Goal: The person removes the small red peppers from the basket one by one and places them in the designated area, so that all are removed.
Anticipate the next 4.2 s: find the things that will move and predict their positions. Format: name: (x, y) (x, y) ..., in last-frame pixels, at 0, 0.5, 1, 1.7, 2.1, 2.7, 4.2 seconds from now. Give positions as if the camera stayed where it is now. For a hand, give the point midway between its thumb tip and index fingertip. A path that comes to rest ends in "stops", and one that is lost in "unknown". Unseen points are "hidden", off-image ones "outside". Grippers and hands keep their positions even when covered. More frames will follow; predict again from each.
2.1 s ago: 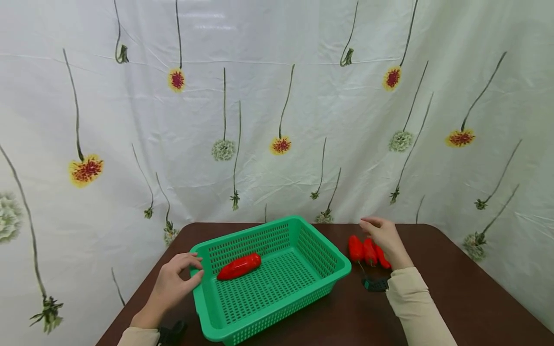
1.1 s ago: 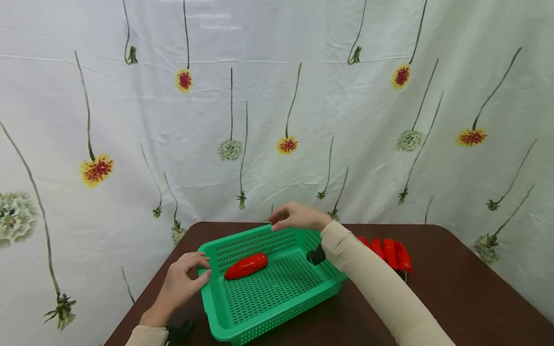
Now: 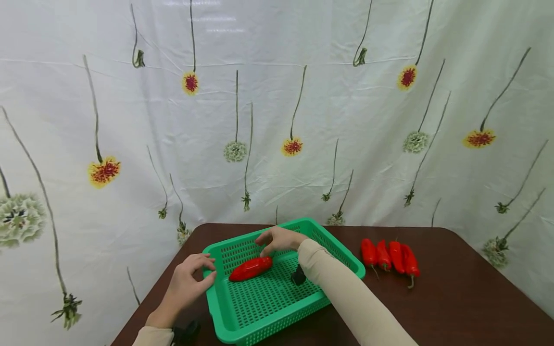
red pepper: (252, 268) (252, 268) (250, 271) (249, 275) (248, 280) (250, 283) (260, 266)
right hand: (246, 250) (247, 257) (250, 264) (252, 273) (251, 276) (254, 276) (264, 260)

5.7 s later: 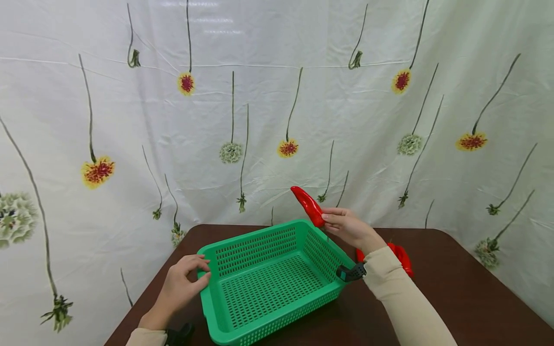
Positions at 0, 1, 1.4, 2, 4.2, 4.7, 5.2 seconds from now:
red pepper: (309, 206) (352, 214) (371, 222) (398, 231) (413, 260) stops
right hand: (307, 215) (349, 222) (366, 230) (392, 239) (407, 266) stops

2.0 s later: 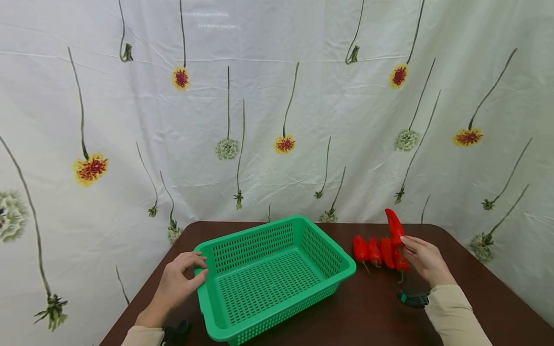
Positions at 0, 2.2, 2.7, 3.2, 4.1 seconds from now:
red pepper: (395, 227) (409, 255) stops
right hand: (388, 235) (403, 262) stops

